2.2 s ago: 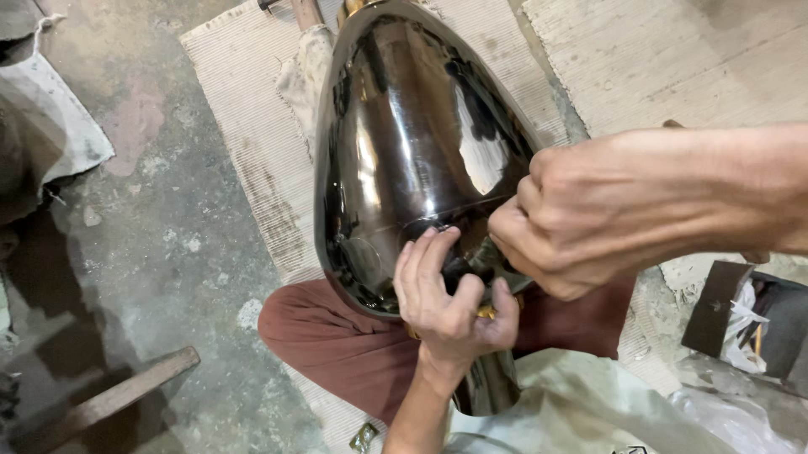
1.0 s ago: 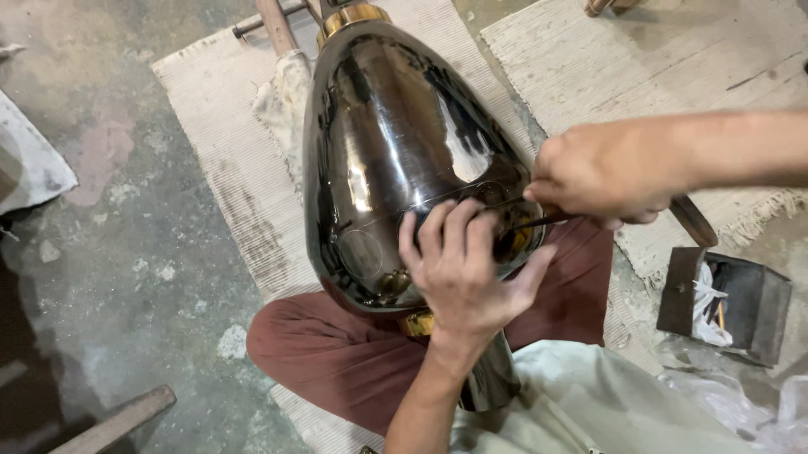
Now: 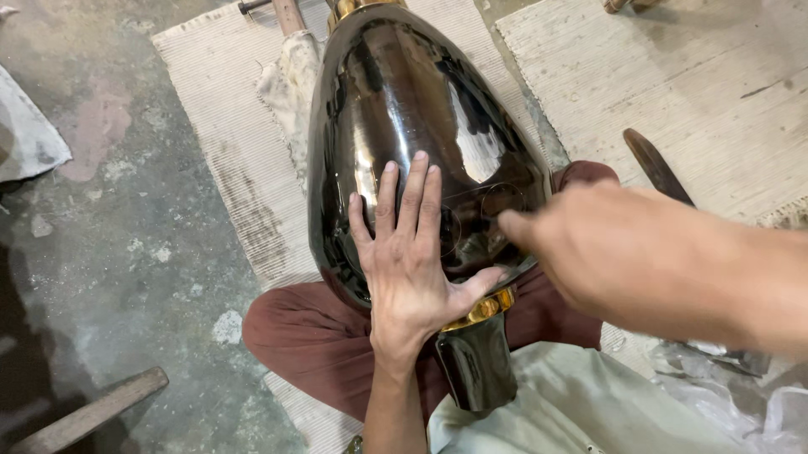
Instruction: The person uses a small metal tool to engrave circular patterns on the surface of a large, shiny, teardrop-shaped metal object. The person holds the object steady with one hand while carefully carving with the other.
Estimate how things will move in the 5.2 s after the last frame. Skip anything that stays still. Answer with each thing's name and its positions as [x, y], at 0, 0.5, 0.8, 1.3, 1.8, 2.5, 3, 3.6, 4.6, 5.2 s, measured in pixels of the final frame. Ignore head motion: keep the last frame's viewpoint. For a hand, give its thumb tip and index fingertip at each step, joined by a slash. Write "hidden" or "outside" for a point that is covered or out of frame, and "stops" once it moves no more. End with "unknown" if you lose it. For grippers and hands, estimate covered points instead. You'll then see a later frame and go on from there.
large shiny dark teardrop-shaped metal vase: [420, 170] [425, 169] [427, 161] [429, 159] [437, 160] stops
small dark metal divider compass: [534, 212] [534, 230] [539, 228] [567, 188] [597, 145] [553, 146] [555, 159] [606, 189] [560, 217] [553, 213]
left hand: [504, 273]/[430, 166] [504, 270]/[430, 164] [505, 267]/[428, 166] [497, 272]/[427, 164] [454, 257]/[362, 184] [329, 254]/[293, 200] [317, 244]/[296, 193] [507, 268]/[498, 233] [516, 265]/[508, 212] [516, 264]/[507, 214]
right hand: [566, 243]/[516, 210] [589, 255]/[537, 198] [573, 258]/[541, 203] [587, 207]/[607, 172] [554, 166]/[535, 145] [539, 127]/[534, 158] [545, 156]/[537, 162] [588, 215]/[618, 157] [567, 249]/[546, 196] [562, 238]/[542, 190]

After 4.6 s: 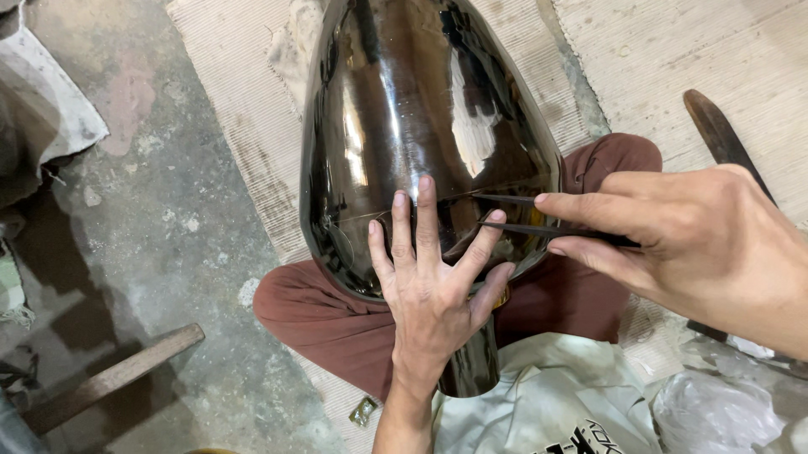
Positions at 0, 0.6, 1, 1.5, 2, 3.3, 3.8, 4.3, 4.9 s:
small dark metal divider compass: [555, 221] [548, 216] hidden hidden hidden [520, 207] [521, 208] [517, 208] [518, 197]
left hand: [508, 266]/[499, 212] [508, 264]/[497, 214] [457, 283]/[441, 288] [477, 278]/[465, 257] [479, 276]/[476, 249] [509, 266]/[493, 213] [509, 266]/[494, 213] [506, 267]/[491, 218] [466, 285]/[452, 277]
right hand: [560, 257]/[542, 196] [554, 246]/[538, 189] [554, 246]/[518, 217] [552, 257]/[508, 221] [559, 253]/[509, 204] [552, 231]/[517, 185] [541, 233]/[531, 194] [543, 229]/[540, 197] [560, 211]/[538, 177]

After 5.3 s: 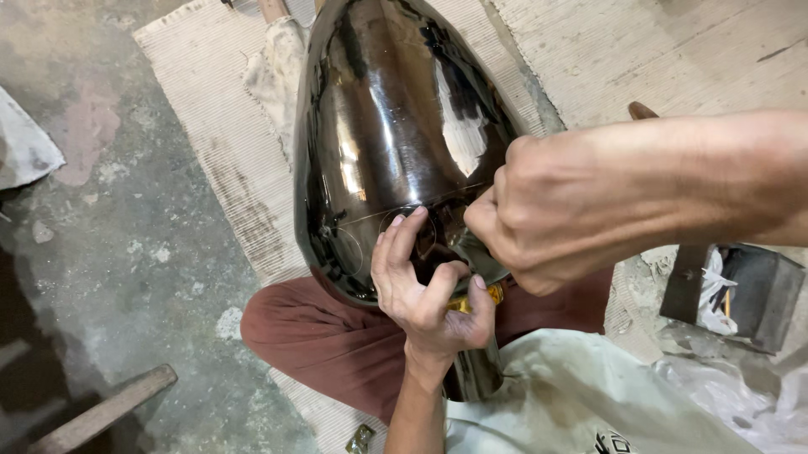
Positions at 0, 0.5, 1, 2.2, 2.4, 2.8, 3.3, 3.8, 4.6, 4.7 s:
large shiny dark teardrop-shaped metal vase: [409, 158] [412, 158] [409, 168] [411, 157] [417, 157] [426, 155] [431, 153] stops
small dark metal divider compass: [516, 180] [514, 173] [508, 208] [509, 220] [520, 213] [522, 214] [550, 168] [574, 127] [561, 137] [572, 138]
left hand: [476, 279]/[462, 269] [474, 279]/[462, 270] [486, 260]/[461, 226] [481, 271]/[382, 174] [474, 281]/[386, 174] [425, 291]/[389, 179] [430, 286]/[391, 177] [385, 235]/[338, 180] [321, 249]/[278, 188] [318, 249]/[278, 190]
right hand: [542, 208]/[510, 185] [582, 195]/[507, 169] [539, 218]/[569, 223] [553, 241]/[508, 221] [571, 230]/[510, 223] [576, 229]/[518, 196] [585, 196]/[536, 190] [542, 123]/[531, 142] [547, 133]/[539, 158] [554, 130]/[539, 155]

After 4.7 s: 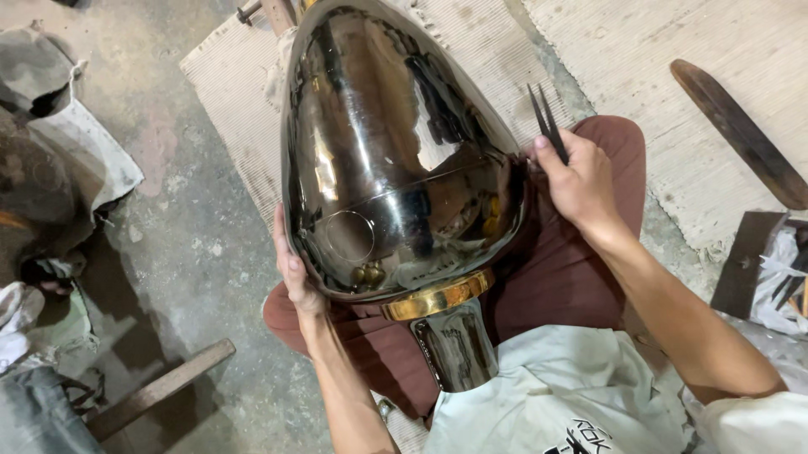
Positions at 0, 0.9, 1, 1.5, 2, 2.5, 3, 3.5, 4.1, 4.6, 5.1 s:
large shiny dark teardrop-shaped metal vase: [401, 158] [389, 164] [387, 163] [384, 164] [384, 163] [380, 162] [379, 166] [379, 169] [389, 170] stops
small dark metal divider compass: [549, 126] [501, 198] [491, 199] [488, 196] [487, 195] [471, 191] [445, 195] hidden hidden hidden hidden
left hand: [295, 253]/[276, 198] [463, 253]/[443, 216] [465, 253]/[443, 206] [468, 251]/[443, 203] [469, 252]/[444, 203] [465, 254]/[439, 212] [417, 264]/[405, 251] [419, 259]/[405, 243] [437, 261]/[419, 238] [437, 258]/[421, 236] [439, 260]/[423, 231]
right hand: [524, 121]/[520, 145] [505, 225]/[493, 179] [494, 228]/[480, 181] [490, 230]/[472, 182] [483, 226]/[475, 181] [479, 214]/[473, 176] [475, 213]/[471, 185] [447, 225]/[453, 208] [470, 241]/[460, 220] [463, 232]/[463, 216] [465, 217]/[475, 208]

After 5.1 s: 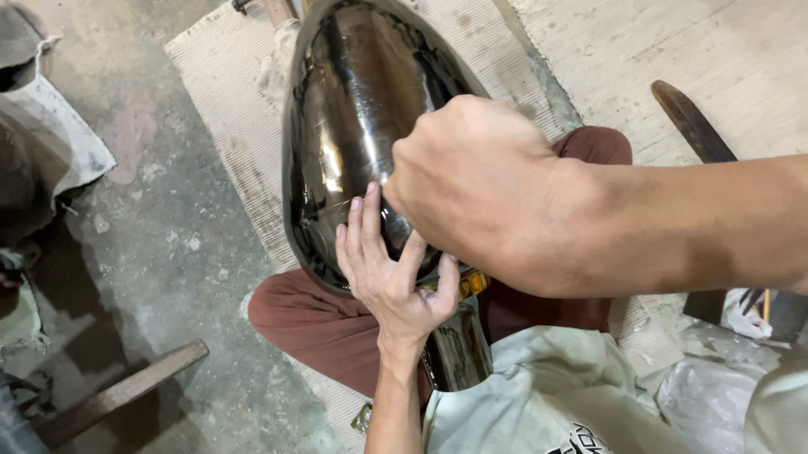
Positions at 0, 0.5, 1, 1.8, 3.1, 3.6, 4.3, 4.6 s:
large shiny dark teardrop-shaped metal vase: [398, 154] [394, 154] [396, 158] [387, 158] [384, 160] [386, 162] [386, 168] [385, 168]
left hand: [445, 254]/[431, 223] [438, 257]/[421, 230] [435, 258]/[420, 236] [428, 259]/[417, 252] [470, 246]/[447, 197] [469, 245]/[447, 199] [435, 244]/[427, 224] [434, 244]/[426, 225]
right hand: [484, 205]/[497, 195] [479, 207]/[497, 196] [474, 210]/[493, 206] [438, 190]/[456, 188] [462, 188]/[452, 144] [467, 185]/[458, 158] [436, 194]/[440, 180] [429, 204]/[434, 188]

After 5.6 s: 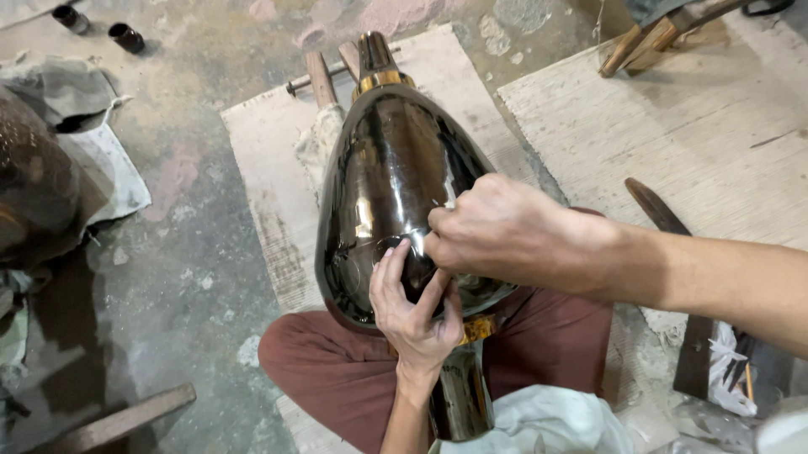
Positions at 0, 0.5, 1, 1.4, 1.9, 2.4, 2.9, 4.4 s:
left hand: [448, 285]/[446, 265] [450, 284]/[447, 265] [450, 284]/[447, 265] [450, 284]/[447, 264] [454, 282]/[448, 259] [457, 284]/[449, 262] [475, 280]/[459, 256] [473, 283]/[459, 251]

